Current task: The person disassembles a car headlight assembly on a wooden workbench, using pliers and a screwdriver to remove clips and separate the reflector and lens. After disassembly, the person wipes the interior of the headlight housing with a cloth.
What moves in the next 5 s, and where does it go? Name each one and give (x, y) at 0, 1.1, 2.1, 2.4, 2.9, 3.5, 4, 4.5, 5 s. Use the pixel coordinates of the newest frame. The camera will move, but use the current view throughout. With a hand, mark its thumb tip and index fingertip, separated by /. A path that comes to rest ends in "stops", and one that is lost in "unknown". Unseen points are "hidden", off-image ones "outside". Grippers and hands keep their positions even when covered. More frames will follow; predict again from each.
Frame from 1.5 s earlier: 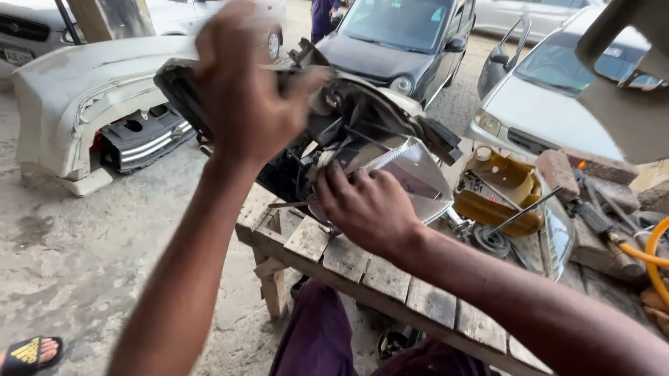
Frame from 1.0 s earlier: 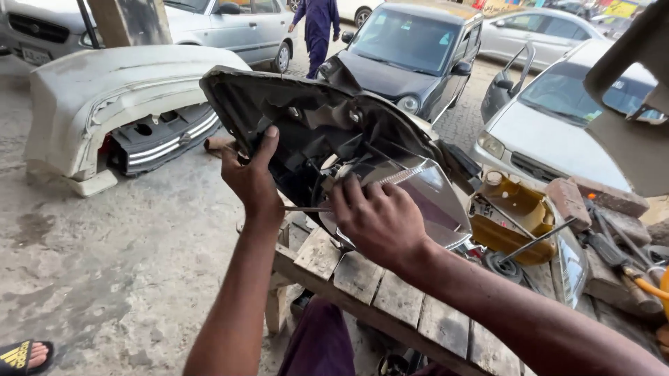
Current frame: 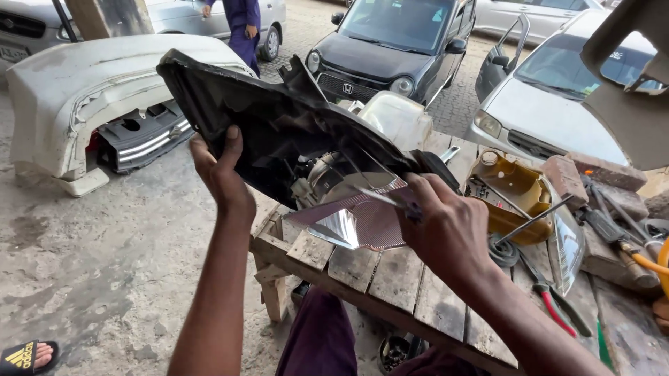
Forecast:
black headlight assembly with chrome reflector: (314, 151) (311, 170) (324, 171) (321, 172) (323, 174) (318, 169) (326, 173) (326, 166) (328, 166)
small screwdriver with purple-blue handle: (395, 202) (395, 171) (430, 284) (422, 288) (429, 280) stops
needle-nose pliers with red and grey handles: (546, 295) (546, 295) (546, 295) (546, 295) (546, 295) (546, 295) (623, 284) (485, 197) (440, 178)
left hand: (236, 129)/(218, 127) (379, 142)/(311, 124) (396, 152)/(326, 130) (397, 143)/(326, 135) (411, 148)/(338, 141) (415, 148)/(339, 139) (432, 154)/(358, 141) (425, 133)/(352, 129) (429, 133)/(341, 133)
right hand: (395, 202)/(407, 174) (408, 161)/(412, 167) (409, 250)/(419, 246) (431, 284)/(436, 289) (472, 273)/(467, 246) (549, 305)/(585, 307) (642, 298)/(620, 291) (491, 227)/(496, 177) (463, 190)/(454, 153)

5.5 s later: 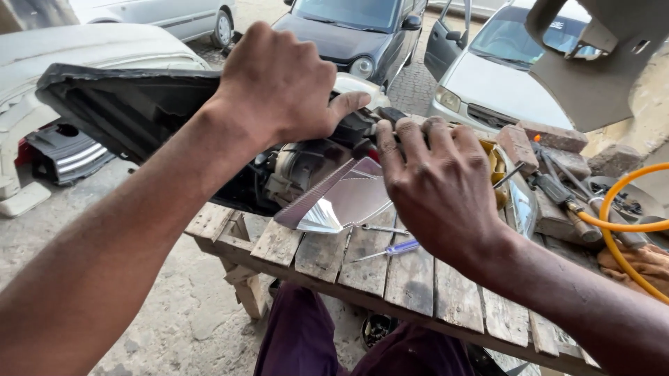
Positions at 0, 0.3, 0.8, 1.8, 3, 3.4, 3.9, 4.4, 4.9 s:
black headlight assembly with chrome reflector: (256, 151) (266, 144) (270, 146) (268, 146) (271, 145) (270, 145) (275, 150) (275, 149) (278, 142)
needle-nose pliers with red and grey handles: (368, 146) (364, 148) (366, 149) (366, 149) (373, 153) (377, 152) (376, 155) (379, 156) (382, 149)
left hand: (373, 103)/(287, 111) (381, 104)/(295, 108) (383, 104)/(301, 106) (382, 105)/(309, 98) (383, 106)/(300, 104) (379, 104)/(290, 108) (387, 107)/(308, 105) (390, 108)/(305, 108) (389, 110)/(305, 116)
right hand: (393, 159)/(385, 116) (403, 163)/(391, 121) (398, 161)/(412, 119) (418, 151)/(405, 107) (400, 162)/(407, 121) (416, 168)/(411, 117) (399, 160)/(412, 119) (394, 160)/(420, 142) (397, 158)/(419, 156)

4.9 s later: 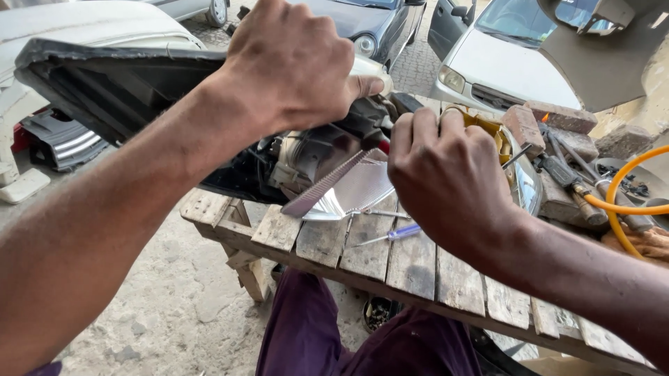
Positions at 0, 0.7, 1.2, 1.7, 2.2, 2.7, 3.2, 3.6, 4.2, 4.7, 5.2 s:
black headlight assembly with chrome reflector: (272, 131) (259, 141) (246, 140) (253, 137) (251, 139) (254, 138) stops
small screwdriver with purple-blue handle: (389, 236) (389, 236) (364, 235) (386, 149) (387, 127) (382, 117) (389, 122) (385, 122) (386, 128) (393, 126) (395, 124)
needle-nose pliers with red and grey handles: (378, 136) (452, 248) stops
left hand: (388, 95)/(300, 102) (360, 89)/(266, 104) (361, 89)/(280, 99) (364, 96)/(281, 102) (350, 91)/(265, 100) (346, 88)/(265, 96) (349, 88)/(265, 96) (347, 86)/(264, 95) (350, 93)/(261, 99) (348, 91)/(263, 102) (346, 88)/(267, 93)
right hand: (397, 146)/(420, 143) (466, 255)/(456, 247) (394, 235)/(372, 227) (391, 177)/(376, 146) (357, 135)/(343, 125) (347, 125)/(329, 125) (351, 128)/(340, 129) (353, 130)/(344, 129) (349, 134)/(350, 134) (354, 134)/(346, 129) (354, 129)/(348, 134)

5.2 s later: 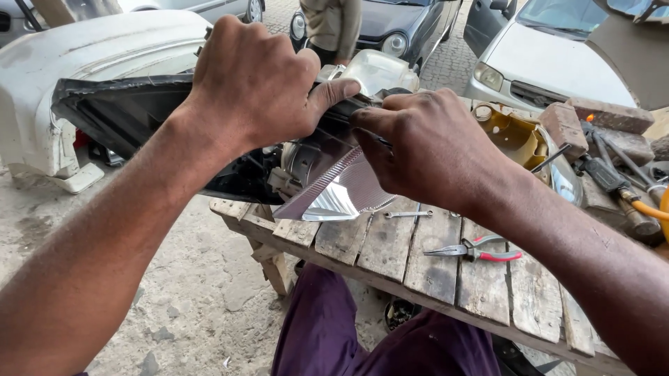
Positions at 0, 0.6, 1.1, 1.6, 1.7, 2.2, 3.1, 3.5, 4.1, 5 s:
small screwdriver with purple-blue handle: (371, 134) (367, 132) hidden hidden hidden (375, 139) (374, 153) (401, 143) (405, 120) (404, 102)
left hand: (358, 89)/(281, 95) (366, 93)/(283, 100) (362, 93)/(279, 98) (358, 102)/(274, 105) (358, 103)/(273, 106) (379, 100)/(292, 113) (383, 91)/(307, 96) (387, 95)/(315, 90) (383, 99)/(296, 94) (379, 95)/(303, 88)
right hand: (363, 131)/(358, 135) (364, 131)/(351, 136) (360, 137)/(360, 137) (358, 143)/(357, 145) (356, 143)/(355, 144) (374, 149)/(365, 144) (371, 157)/(352, 144) (404, 164)/(390, 137) (400, 135)/(384, 126) (404, 111)/(395, 103)

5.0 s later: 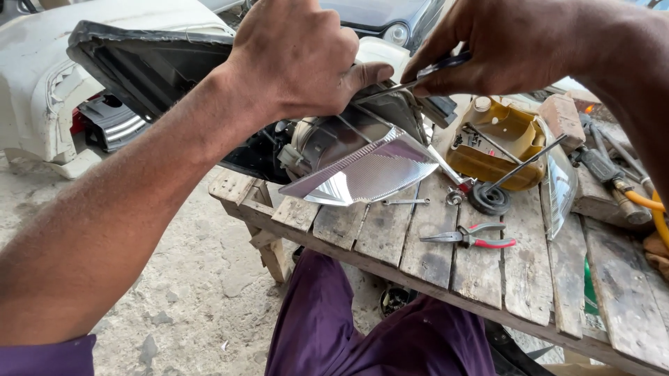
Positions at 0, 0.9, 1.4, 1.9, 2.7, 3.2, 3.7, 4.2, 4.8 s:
black headlight assembly with chrome reflector: (280, 115) (284, 112) (287, 108) (281, 115) (268, 118) (268, 116) (257, 109) (258, 111) (277, 109)
small screwdriver with purple-blue handle: (418, 79) (385, 126) (382, 123) (370, 124) (352, 129) (357, 128) (351, 131) (366, 106) (367, 96)
left hand: (392, 73)/(314, 66) (405, 64)/(320, 71) (409, 65)/(337, 65) (409, 76)/(345, 71) (400, 82)/(334, 90) (400, 82)/(337, 82) (369, 78)/(289, 65) (353, 66)/(271, 56) (333, 50)/(270, 56)
right hand: (419, 88)/(409, 82) (384, 128)/(355, 123) (380, 125)/(357, 114) (364, 133)/(364, 150) (344, 138)/(339, 157) (347, 133)/(334, 146) (341, 133)/(327, 134) (351, 127)/(346, 105) (351, 111)/(335, 99)

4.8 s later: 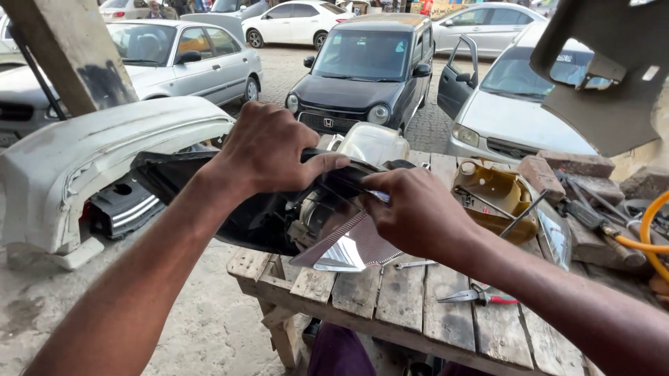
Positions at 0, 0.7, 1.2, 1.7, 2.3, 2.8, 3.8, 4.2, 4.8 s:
black headlight assembly with chrome reflector: (298, 207) (288, 212) (292, 228) (285, 237) (283, 233) (292, 232) (305, 241) stops
small screwdriver with purple-blue handle: (374, 193) (354, 202) (355, 222) (356, 222) (356, 221) (352, 222) (382, 226) (383, 229) (371, 231)
left hand: (342, 159)/(291, 166) (329, 173)/(281, 175) (335, 191)/(287, 188) (325, 198)/(280, 196) (318, 190)/(272, 192) (329, 186)/(281, 192) (383, 184)/(314, 191) (388, 184)/(319, 190) (385, 190)/(323, 196)
right hand: (363, 207)/(347, 196) (372, 215)/(352, 205) (381, 228)/(357, 222) (377, 233)/(361, 239) (375, 231)/(359, 225) (364, 239)/(349, 237) (385, 230)/(397, 259) (390, 236)/(407, 264) (400, 251)/(395, 265)

